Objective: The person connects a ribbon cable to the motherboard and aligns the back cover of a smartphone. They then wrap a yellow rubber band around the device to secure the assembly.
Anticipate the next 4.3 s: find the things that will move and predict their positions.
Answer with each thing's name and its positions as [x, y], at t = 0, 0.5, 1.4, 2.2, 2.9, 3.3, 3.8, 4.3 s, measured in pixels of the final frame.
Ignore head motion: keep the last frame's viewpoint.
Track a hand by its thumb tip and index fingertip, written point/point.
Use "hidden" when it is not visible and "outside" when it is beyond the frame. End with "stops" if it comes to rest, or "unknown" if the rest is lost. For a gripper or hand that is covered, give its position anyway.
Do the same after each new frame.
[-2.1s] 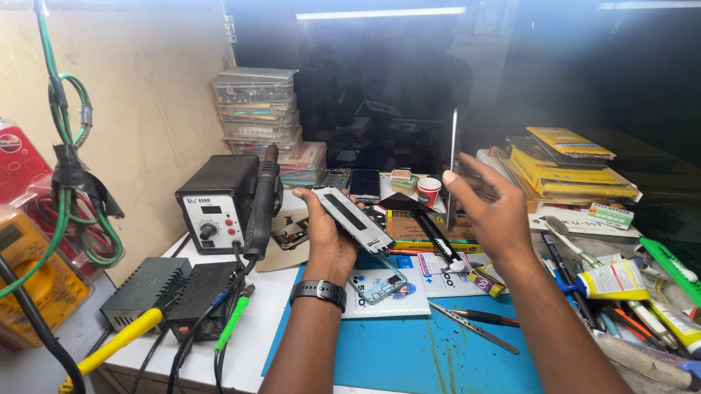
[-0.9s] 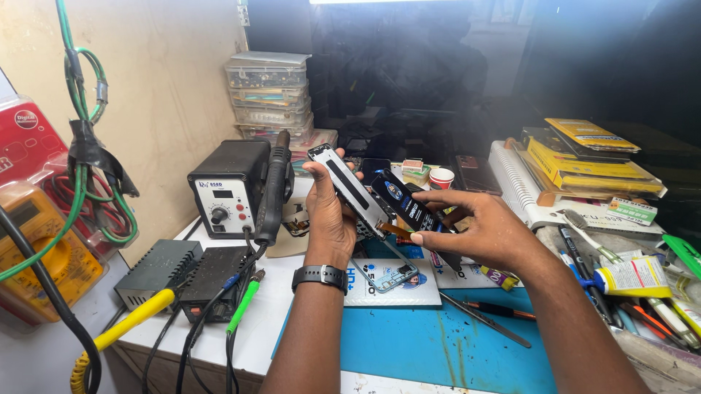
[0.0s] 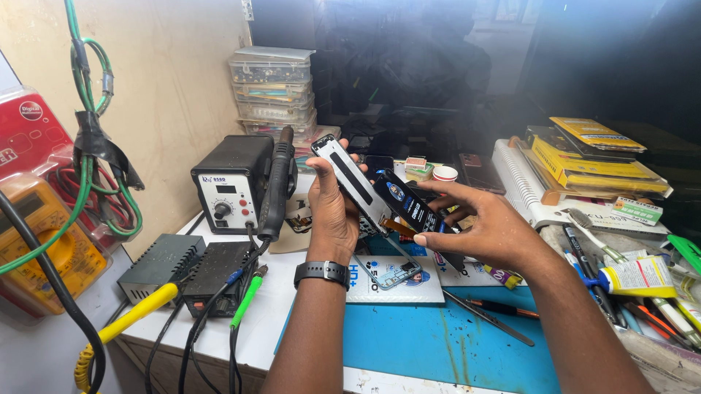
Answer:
opened smartphone body: [353, 183] [363, 186] [403, 209] [417, 219] stops
black replacement LCD screen: [416, 217] [413, 205] [422, 193] [419, 205] [421, 209] [420, 210] stops
left hand: [317, 163]/[346, 145] [335, 163]/[360, 147] [386, 167]/[394, 176] [391, 167]/[405, 187] [391, 170]/[404, 193] [393, 171]/[406, 194] [396, 178]/[407, 194] [399, 180]/[407, 193]
right hand: [417, 245]/[423, 185] [419, 239]/[420, 183] [425, 217]/[429, 182] [423, 216]/[423, 195] [423, 220]/[423, 198] [421, 220]/[421, 200] [420, 226]/[421, 202] [419, 231]/[420, 202]

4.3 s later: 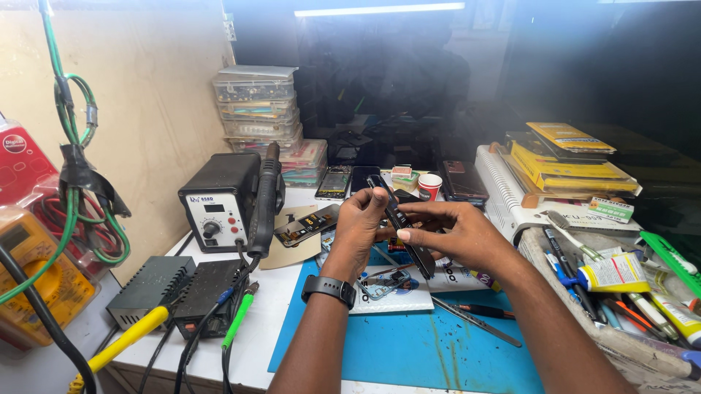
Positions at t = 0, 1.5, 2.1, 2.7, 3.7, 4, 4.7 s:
opened smartphone body: [399, 227] [378, 220] [352, 215] [339, 216] [325, 210] [330, 216] [348, 224]
black replacement LCD screen: [403, 224] [379, 216] [354, 212] [341, 213] [326, 205] [331, 213] [349, 221]
left hand: [380, 192]/[391, 203] [328, 175]/[378, 181] [286, 176]/[361, 172] [274, 182]/[349, 172] [259, 186]/[329, 170] [266, 181]/[342, 166] [295, 176]/[371, 178]
right hand: [402, 240]/[403, 211] [441, 183]/[426, 178] [372, 272]/[368, 217] [349, 280]/[367, 207] [403, 220]/[393, 223] [451, 177]/[456, 211] [372, 255]/[347, 237]

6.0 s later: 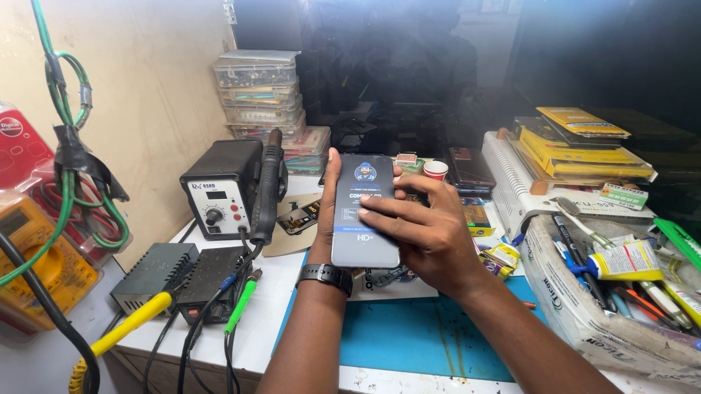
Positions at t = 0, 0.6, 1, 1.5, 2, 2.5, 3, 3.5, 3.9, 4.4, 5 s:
opened smartphone body: [365, 213] [472, 149] [451, 165] [402, 212] [376, 214] [385, 210] [388, 202] [391, 199] [392, 200] [393, 199] [403, 207]
left hand: [328, 153]/[394, 169] [370, 165]/[382, 195] [410, 185]/[416, 183] [371, 182]/[373, 182] [362, 177]/[367, 173] [373, 174]/[376, 172] [384, 178]/[383, 164] [390, 173]/[386, 160] [390, 175]/[386, 162] [393, 174]/[387, 162] [407, 180]/[403, 167]
right hand: [381, 232]/[361, 216] [486, 148]/[479, 149] [467, 159]/[461, 163] [438, 182]/[421, 190] [410, 240]/[396, 191] [396, 209]/[393, 203] [398, 206]/[397, 197] [401, 200]/[398, 192] [401, 200]/[400, 193] [406, 191]/[400, 192] [422, 180]/[418, 185]

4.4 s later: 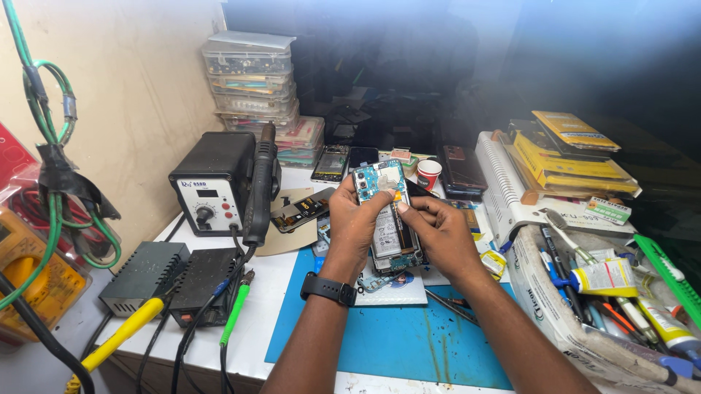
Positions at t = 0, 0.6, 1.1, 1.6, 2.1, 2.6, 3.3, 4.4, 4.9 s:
opened smartphone body: [389, 216] [398, 224] [403, 226] [403, 225] [402, 226] [403, 225] [403, 225] [395, 219] [395, 221]
left hand: [391, 191]/[385, 178] [404, 199]/[400, 184] [410, 201]/[406, 185] [412, 201]/[408, 185] [407, 200]/[406, 187] [410, 201]/[404, 187] [411, 200]/[406, 187] [398, 192]/[394, 182] [396, 189]/[391, 174]
right hand: [402, 209]/[396, 207] [419, 198]/[414, 200] [425, 205]/[423, 197] [423, 208]/[422, 198] [422, 206]/[422, 200] [424, 206]/[421, 198] [423, 206]/[423, 197] [411, 216]/[413, 192] [417, 212]/[412, 185]

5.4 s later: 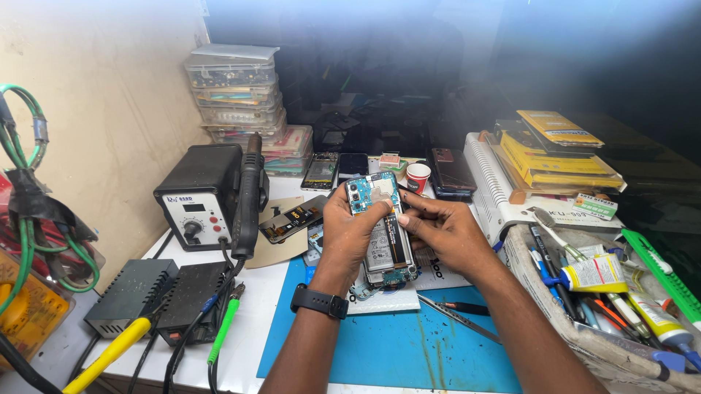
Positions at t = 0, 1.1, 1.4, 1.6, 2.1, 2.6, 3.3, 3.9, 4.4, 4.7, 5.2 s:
opened smartphone body: [381, 229] [385, 228] [385, 227] [384, 228] [383, 229] [374, 213] [406, 237] [405, 240] [406, 242] [403, 241] [410, 235]
left hand: [387, 202]/[379, 189] [383, 198]/[380, 187] [384, 202]/[379, 183] [384, 202]/[380, 184] [386, 200]/[378, 189] [324, 188]/[338, 184] [393, 196]/[392, 192] [390, 197]/[387, 189] [392, 199]/[387, 191] [394, 200]/[386, 193] [390, 191]/[379, 194]
right hand: [402, 220]/[400, 195] [405, 218]/[402, 193] [405, 217]/[402, 192] [404, 218]/[401, 191] [401, 219]/[398, 193] [383, 238]/[397, 215] [414, 206]/[418, 182] [409, 209]/[415, 185] [409, 212]/[415, 186] [408, 212]/[414, 187] [422, 205]/[433, 185]

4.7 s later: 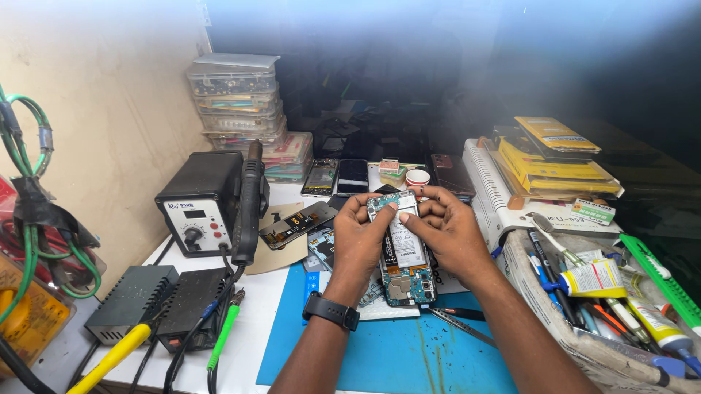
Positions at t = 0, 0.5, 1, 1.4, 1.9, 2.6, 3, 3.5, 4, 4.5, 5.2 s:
opened smartphone body: [402, 246] [409, 241] [400, 210] [401, 209] [400, 203] [359, 209] [322, 198] [308, 205] [315, 210] [341, 220] [346, 227]
light blue phone back frame: [371, 290] [371, 290] [371, 290] [371, 290] [371, 290] [371, 290] [371, 290] [356, 294] [385, 234] [361, 266] [339, 273]
left hand: [393, 206]/[385, 199] [389, 196]/[377, 200] [374, 208]/[370, 199] [376, 215]/[368, 198] [374, 201]/[363, 187] [302, 197]/[359, 182] [266, 192]/[320, 167] [255, 200]/[306, 174] [262, 198]/[319, 177] [286, 193]/[346, 193] [301, 184]/[353, 181]
right hand: [407, 218]/[413, 193] [421, 211]/[431, 190] [432, 205]/[441, 196] [432, 205]/[438, 196] [434, 202]/[430, 199] [384, 225]/[375, 230] [417, 199]/[390, 220] [373, 278]/[391, 280] [427, 206]/[424, 210] [388, 227]/[399, 194] [358, 279]/[357, 243]

